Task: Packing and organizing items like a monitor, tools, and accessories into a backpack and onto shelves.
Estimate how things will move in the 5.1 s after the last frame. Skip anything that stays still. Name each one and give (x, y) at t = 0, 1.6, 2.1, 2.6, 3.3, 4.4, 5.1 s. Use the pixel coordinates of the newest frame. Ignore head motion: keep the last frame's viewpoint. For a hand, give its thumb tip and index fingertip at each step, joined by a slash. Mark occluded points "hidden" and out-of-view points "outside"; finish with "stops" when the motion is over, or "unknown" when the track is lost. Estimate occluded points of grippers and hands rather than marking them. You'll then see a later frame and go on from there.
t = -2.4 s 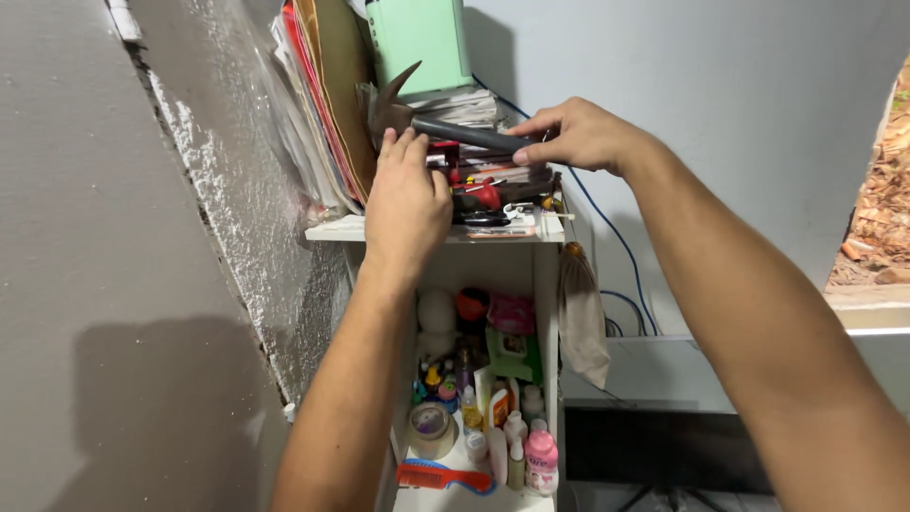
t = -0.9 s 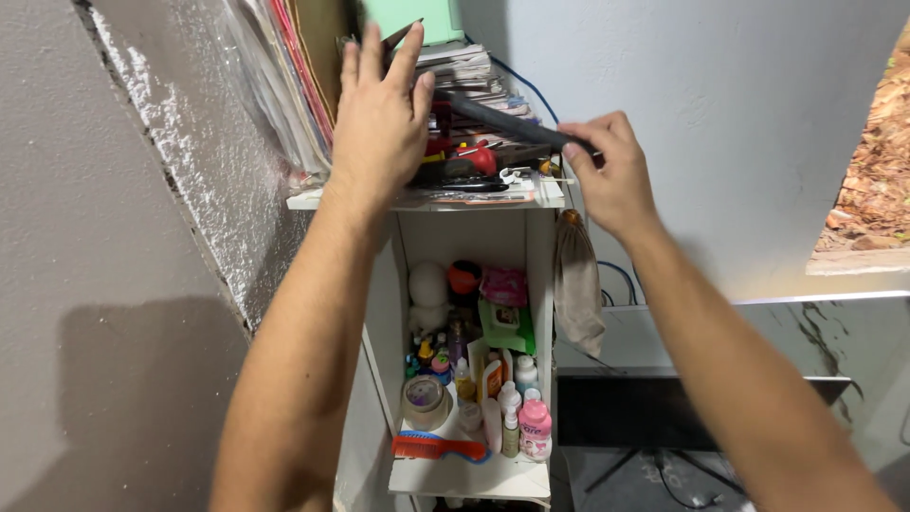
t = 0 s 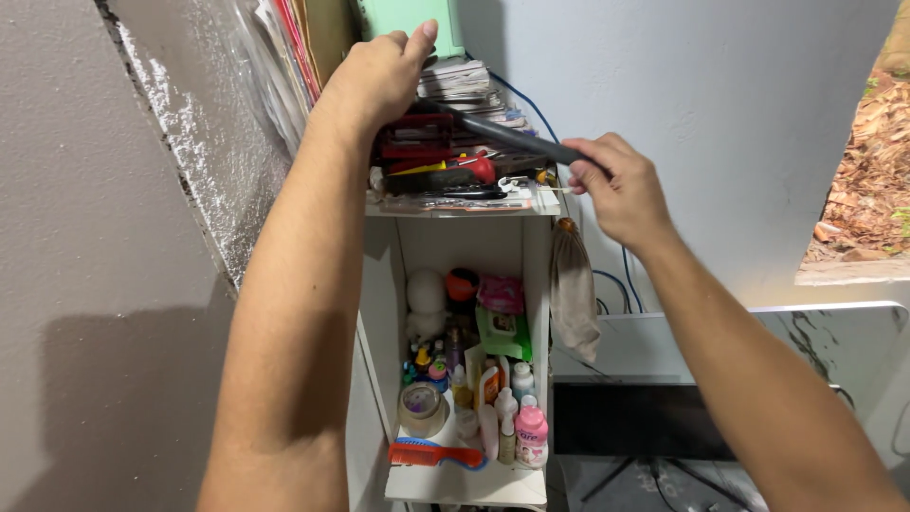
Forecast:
claw hammer with black handle: (476, 125) (461, 99) (591, 157) (711, 477) outside (447, 467) (481, 442)
left hand: (429, 23)/(408, 48) (473, 152)/(467, 123) (464, 135)/(451, 123) unknown
right hand: (575, 164)/(563, 145) (568, 142)/(573, 125) (633, 262)/(652, 251) outside outside (487, 503)/(482, 472) outside

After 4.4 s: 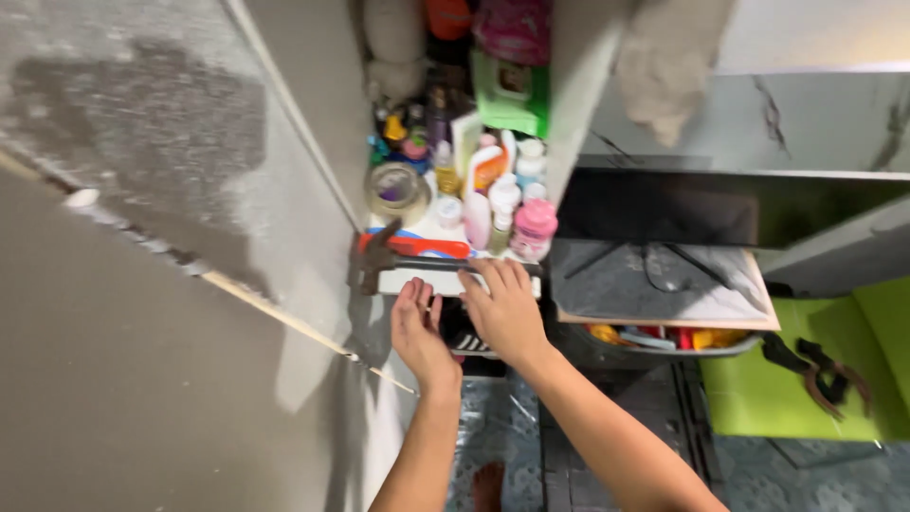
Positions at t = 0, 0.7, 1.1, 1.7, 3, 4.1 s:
claw hammer with black handle: (427, 263) (467, 240) stops
black monitor with V-shaped stand: (718, 209) (718, 209) (718, 209) (718, 209) (748, 220) (724, 421)
left hand: (410, 303)/(419, 285) outside outside (874, 475)/(908, 467) (790, 192)/(717, 209) (827, 429)/(782, 429)
right hand: (470, 300)/(467, 271) outside/(714, 497) outside outside outside (655, 237)/(638, 234)

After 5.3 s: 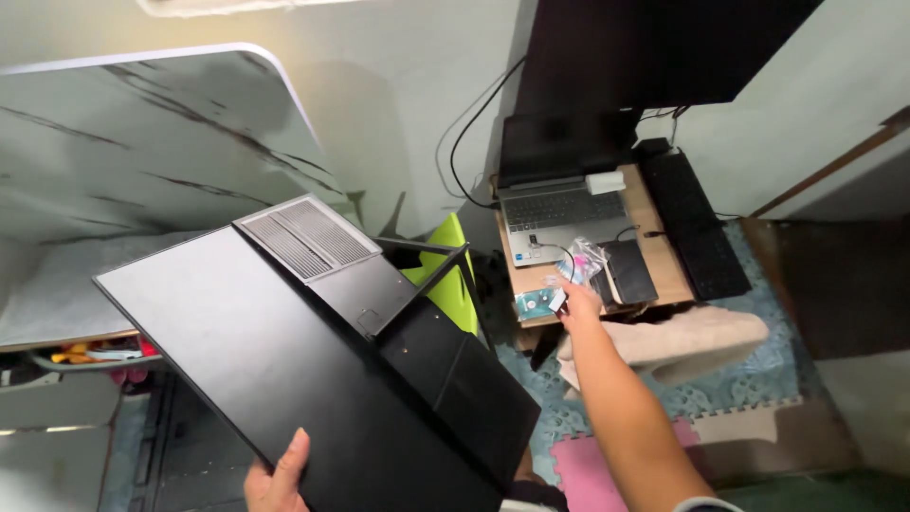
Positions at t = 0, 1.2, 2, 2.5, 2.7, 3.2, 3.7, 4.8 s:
black monitor with V-shaped stand: (320, 370) (686, 292) outside outside outside outside outside (853, 404)
short black cable: (563, 259) hidden (770, 282) hidden hidden hidden hidden hidden
left hand: (298, 435)/(289, 410) (620, 322)/(613, 305) outside outside outside outside outside (852, 433)/(836, 423)
right hand: (562, 280)/(564, 280) (737, 266)/(728, 258) outside outside outside (862, 298)/(847, 289) (846, 282)/(837, 270) (786, 439)/(776, 425)

